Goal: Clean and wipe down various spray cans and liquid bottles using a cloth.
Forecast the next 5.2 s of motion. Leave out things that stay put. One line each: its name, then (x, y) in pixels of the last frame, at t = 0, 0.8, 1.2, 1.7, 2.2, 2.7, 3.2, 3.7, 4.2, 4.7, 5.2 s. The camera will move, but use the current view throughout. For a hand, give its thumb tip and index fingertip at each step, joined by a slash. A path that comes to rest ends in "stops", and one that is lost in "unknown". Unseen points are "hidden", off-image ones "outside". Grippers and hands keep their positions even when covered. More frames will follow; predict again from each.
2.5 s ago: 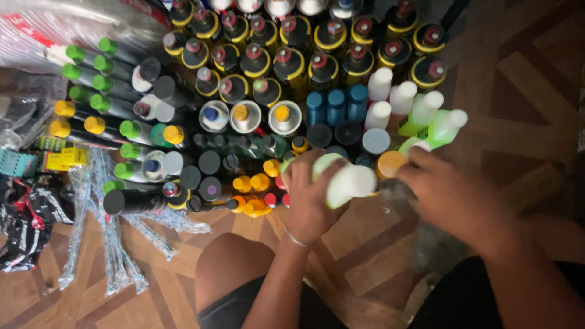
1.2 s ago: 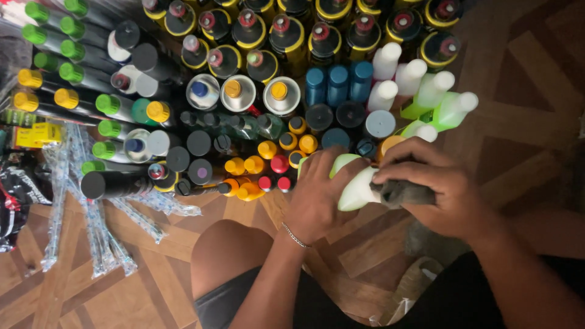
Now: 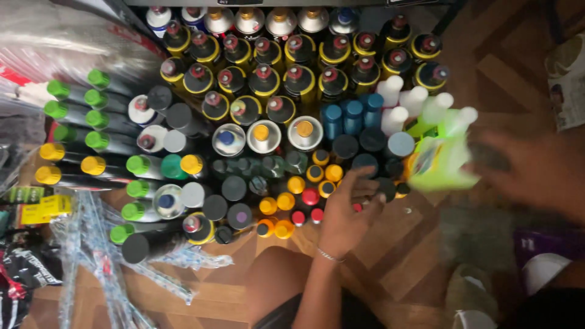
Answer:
gray-brown cloth: (487, 157) (423, 124) (420, 108) (401, 116) (389, 119) (378, 121) (367, 124) (436, 109) (457, 59) (423, 101) (443, 85)
green bottle with white cap: (443, 160) (409, 131) (413, 124) (410, 120) stops
pink bottle with white cap: (394, 120) (394, 120) (394, 120) (394, 120) hidden hidden hidden (398, 144) (395, 143) (393, 151) (383, 139)
left hand: (384, 202)/(374, 169) (361, 185)/(354, 168) (383, 183)/(381, 164) (381, 197)/(383, 179) (373, 174)/(366, 160) (405, 150)/(395, 131) (406, 129)/(399, 111) (435, 140)/(415, 96) (425, 134)/(406, 101) (418, 144)/(402, 114) (421, 126)/(395, 98)
right hand: (465, 171)/(474, 141) (416, 141)/(419, 129) (420, 126)/(422, 115) (405, 101)/(398, 95) (370, 142)/(367, 142) (362, 134)/(362, 136) (377, 126)/(374, 116) (423, 139)/(418, 104) (476, 73)/(445, 42) (429, 115)/(410, 93) (444, 96)/(436, 74)

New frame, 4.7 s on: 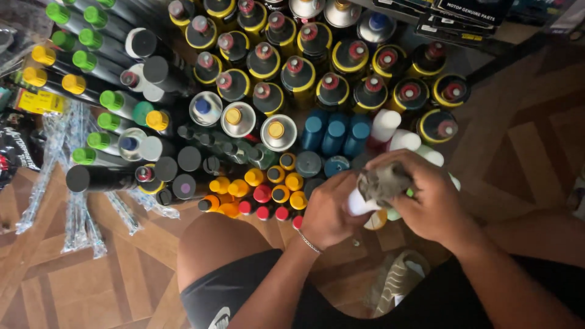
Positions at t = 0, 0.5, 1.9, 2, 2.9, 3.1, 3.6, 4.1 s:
gray-brown cloth: (386, 182) (422, 172) (375, 170) (398, 151) (406, 152) (461, 121) (539, 107) (581, 123)
pink bottle with white cap: (362, 201) (358, 186) (358, 156) (344, 165) (368, 173) (375, 172) (372, 156) (365, 148)
left hand: (371, 215)/(368, 179) (377, 201)/(367, 162) (320, 149)/(342, 139) (307, 156)/(327, 146) (333, 171)/(337, 156) (375, 187)/(359, 157) (388, 160)/(372, 139) (367, 159)/(358, 140)
right hand: (387, 197)/(375, 168) (418, 184)/(421, 158) (357, 207)/(362, 163) (391, 178)/(388, 148) (403, 148)/(405, 140) (463, 106)/(467, 106) (526, 94)/(528, 111) outside

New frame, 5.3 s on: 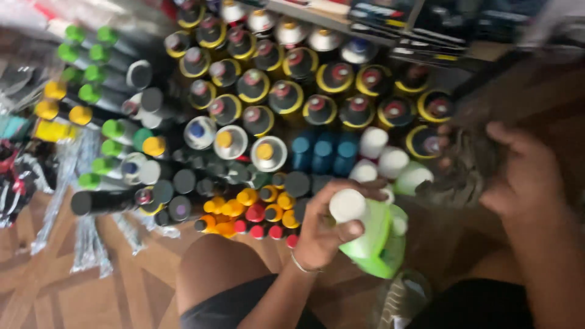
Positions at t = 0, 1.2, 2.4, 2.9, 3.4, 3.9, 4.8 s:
gray-brown cloth: (460, 167) (329, 194) (370, 137) (352, 170) (350, 164) (328, 181) (330, 184)
green bottle with white cap: (367, 230) (317, 197) (324, 191) (326, 191) (326, 192) (323, 203) (320, 206)
left hand: (372, 238)/(365, 201) (341, 205)/(334, 171) (351, 208)/(338, 172) (351, 210)/(339, 173) (349, 211)/(341, 172) (346, 215)/(341, 165) (346, 221)/(350, 177)
right hand: (497, 126)/(466, 119) (338, 205)/(319, 197) (390, 121)/(377, 107) (347, 179)/(357, 167) (360, 177)/(358, 166) (337, 207)/(329, 197) (331, 212)/(327, 202)

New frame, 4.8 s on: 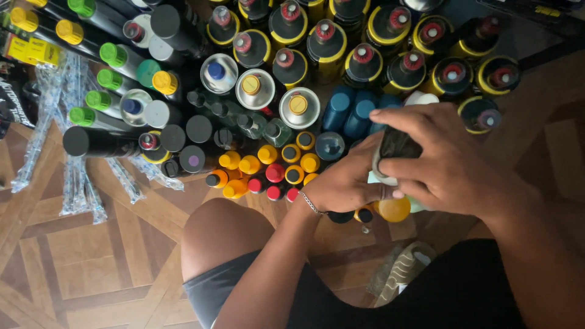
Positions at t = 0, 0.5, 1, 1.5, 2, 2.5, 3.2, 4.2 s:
gray-brown cloth: (395, 154) (395, 156) (427, 153) (413, 162) (410, 202) (444, 110) (405, 147) (400, 166)
green bottle with white cap: (375, 177) (375, 175) (387, 171) (384, 175) (388, 181) (389, 173) (384, 171) (375, 170)
left hand: (402, 197)/(414, 148) (398, 199)/(408, 158) (402, 200)/(418, 156) (403, 199)/(416, 146) (392, 204)/(420, 161) (406, 203)/(418, 159) (405, 200)/(413, 154) (388, 190)/(402, 138)
right hand: (389, 186)/(389, 174) (397, 184)/(396, 179) (453, 164)/(442, 150) (408, 184)/(398, 163) (405, 197)/(406, 189) (466, 138)/(458, 125) (414, 194)/(402, 173) (400, 173)/(389, 140)

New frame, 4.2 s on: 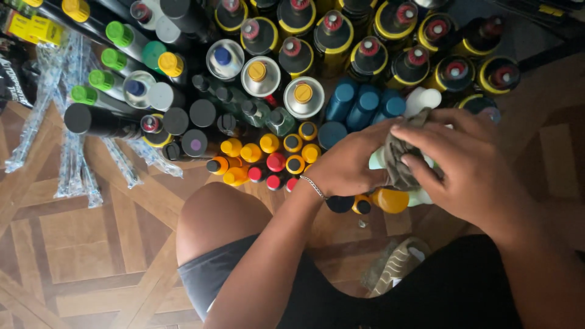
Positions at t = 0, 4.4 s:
green bottle with white cap: (379, 160) (460, 171)
left hand: (392, 180)/(407, 129) (404, 176)/(413, 131)

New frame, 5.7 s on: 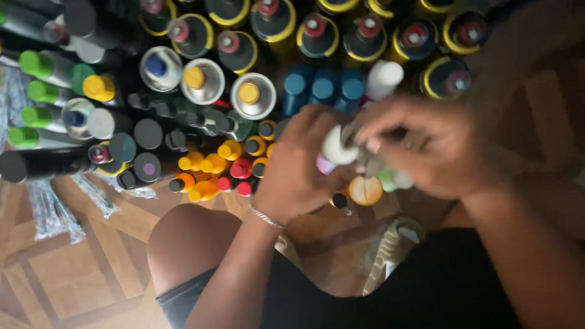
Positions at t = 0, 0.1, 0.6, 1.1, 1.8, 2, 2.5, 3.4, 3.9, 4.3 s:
gray-brown cloth: (375, 142) (398, 106) (549, 30) (576, 42) (523, 56) (458, 70) (369, 109) (331, 128) (321, 116) (296, 150)
pink bottle with white cap: (336, 149) (334, 136) (426, 103) (403, 105) (399, 111) stops
pink bottle with white cap: (384, 79) (384, 79) (384, 79) (384, 79) (393, 68) (355, 101) (312, 140) (310, 147) (294, 150) (254, 128)
left hand: (353, 167)/(346, 117) (357, 164)/(343, 115) (440, 129)/(432, 83) (404, 115)/(405, 81) (388, 87)/(390, 43) (364, 124)/(348, 70) (337, 162)/(310, 113) (342, 158)/(297, 82) (266, 111)/(258, 84) (215, 98)/(233, 93)
right hand: (381, 134)/(376, 128) (442, 81)/(445, 78) outside outside (566, 33)/(584, 3) (484, 63)/(486, 25) (405, 120)/(387, 67) (334, 121)/(330, 105) (325, 143)/(317, 105) (308, 210)/(269, 194)

